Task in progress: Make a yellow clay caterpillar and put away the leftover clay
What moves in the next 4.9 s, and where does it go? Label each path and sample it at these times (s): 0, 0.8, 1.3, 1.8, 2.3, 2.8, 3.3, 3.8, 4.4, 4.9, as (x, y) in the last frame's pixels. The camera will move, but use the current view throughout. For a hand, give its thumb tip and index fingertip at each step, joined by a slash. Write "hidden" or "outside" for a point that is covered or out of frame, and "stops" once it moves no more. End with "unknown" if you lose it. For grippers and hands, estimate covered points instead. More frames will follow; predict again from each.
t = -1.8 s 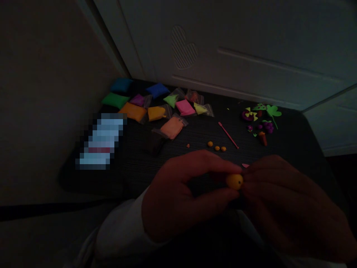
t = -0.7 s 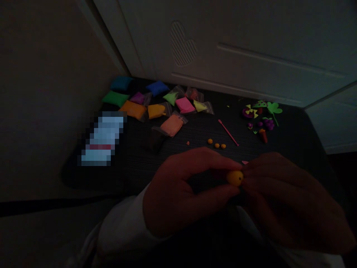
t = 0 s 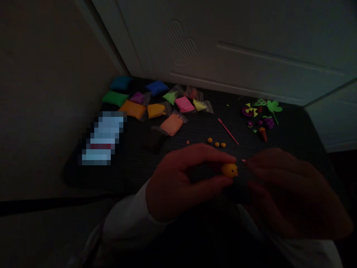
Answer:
yellow clay caterpillar head with face: (230, 170) (217, 125) (218, 131) (218, 137) (217, 139) (211, 128) (217, 133) stops
left hand: (228, 179)/(236, 160) (217, 127)/(218, 120) (217, 133)/(219, 126) (216, 138)/(219, 130) (216, 133)/(217, 133) (208, 124)/(210, 123) (215, 136)/(217, 126) (218, 138)/(217, 130) (222, 144)/(221, 130) (221, 142)/(220, 128)
right hand: (248, 180)/(246, 172) (233, 132)/(228, 124) (225, 148)/(230, 127) (218, 148)/(223, 131) (217, 148)/(220, 134) (249, 124)/(246, 118) (220, 145)/(222, 128) (219, 145)/(220, 132) (221, 144)/(220, 132) (221, 143)/(218, 131)

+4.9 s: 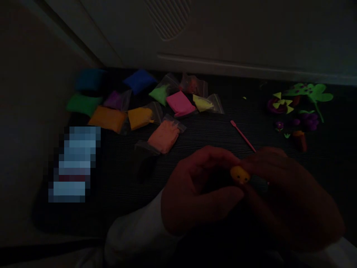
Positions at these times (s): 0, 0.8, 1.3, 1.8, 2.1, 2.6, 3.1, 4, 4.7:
yellow clay caterpillar head with face: (240, 175) (239, 179) (239, 178) (237, 177) (236, 175) (241, 174) (226, 160) (212, 140) (218, 148)
left hand: (248, 198)/(245, 166) (243, 196)/(244, 170) (243, 194)/(246, 170) (243, 191)/(244, 167) (242, 189)/(241, 167) (242, 187)/(245, 163) (223, 157)/(223, 150) (208, 142)/(208, 134) (216, 155)/(216, 138)
right hand: (243, 185)/(240, 171) (245, 189)/(232, 176) (246, 186)/(240, 172) (242, 187)/(238, 173) (242, 186)/(238, 172) (240, 182)/(240, 169) (278, 173)/(291, 144) (250, 151)/(243, 144) (247, 163)/(237, 149)

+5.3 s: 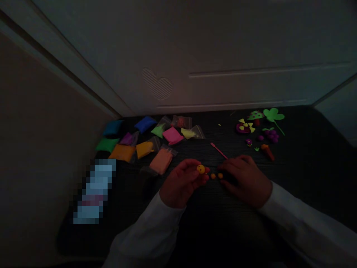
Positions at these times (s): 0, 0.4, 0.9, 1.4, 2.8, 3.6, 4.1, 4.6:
yellow clay caterpillar head with face: (201, 169) (201, 170) (192, 163) (188, 162) (183, 160) (187, 159) hidden (208, 167)
left hand: (201, 172)/(198, 164) (205, 178)/(200, 166) (192, 167)/(189, 157) (190, 166)/(187, 157) (183, 164)/(182, 156) (188, 164)/(185, 154) unknown
right hand: (224, 179)/(218, 170) (225, 177)/(222, 172) (226, 178)/(221, 169) (225, 179)/(220, 163) (205, 173)/(202, 170) (216, 165)/(214, 158) unknown

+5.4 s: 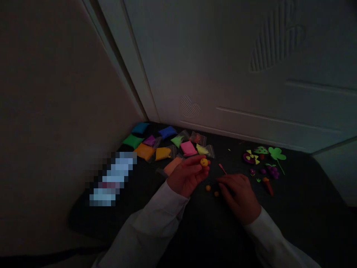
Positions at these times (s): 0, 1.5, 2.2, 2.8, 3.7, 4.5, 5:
yellow clay caterpillar head with face: (204, 162) (210, 200) (210, 201) (210, 200) (202, 197) (203, 200) (202, 201)
yellow clay ball with dark dot: (208, 188) (219, 200) (218, 200) (218, 199) (214, 189) (210, 192) (209, 191)
left hand: (203, 168)/(204, 158) (209, 207)/(212, 194) (209, 209)/(212, 195) (208, 211)/(212, 193) (200, 206)/(203, 192) (201, 204)/(202, 197) (201, 205)/(203, 197)
right hand: (223, 186)/(217, 181) (219, 208)/(217, 197) (219, 209)/(215, 196) (218, 209)/(215, 196) (217, 196)/(214, 187) (212, 196)/(210, 189) (212, 196)/(210, 187)

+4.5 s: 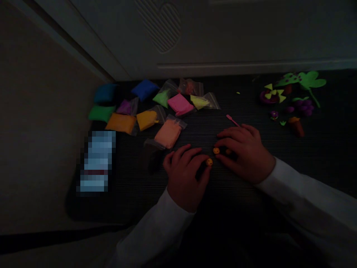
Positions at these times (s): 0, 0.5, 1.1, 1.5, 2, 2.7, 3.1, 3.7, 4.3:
plastic bag of yellow clay: (149, 118) (149, 118) (149, 118) (149, 118) (169, 122) (210, 129) (211, 131) (211, 135) (223, 123)
left hand: (208, 167)/(208, 158) (209, 167)/(209, 158) (194, 159)/(196, 144) (143, 110)/(145, 104) unknown
right hand: (220, 155)/(216, 147) (221, 155)/(217, 146) (226, 149)/(221, 138) (236, 136)/(229, 130) (241, 128)/(235, 123) (224, 139)/(220, 138) (233, 143)/(232, 146) (233, 144)/(225, 146) (227, 151)/(225, 151)

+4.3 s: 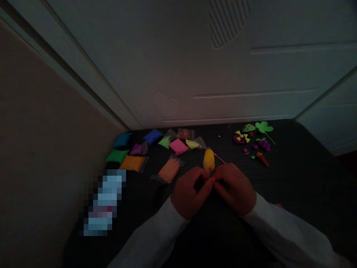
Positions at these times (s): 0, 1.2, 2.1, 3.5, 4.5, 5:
plastic bag of yellow clay: (209, 161) (205, 161) (208, 166) (213, 169) (193, 169) (197, 161)
flat pink plastic clay knife: hidden (266, 204) (266, 204) hidden (262, 187) (215, 180)
left hand: (212, 181)/(208, 183) (209, 182)/(210, 187) (209, 186)/(210, 193) (214, 188)/(215, 200) (191, 172)/(196, 183) (202, 177)/(204, 177)
right hand: (213, 181)/(212, 182) (215, 185)/(212, 184) (214, 186)/(216, 188) (226, 179)/(224, 191) (265, 192)/(263, 189) (210, 182)/(207, 171)

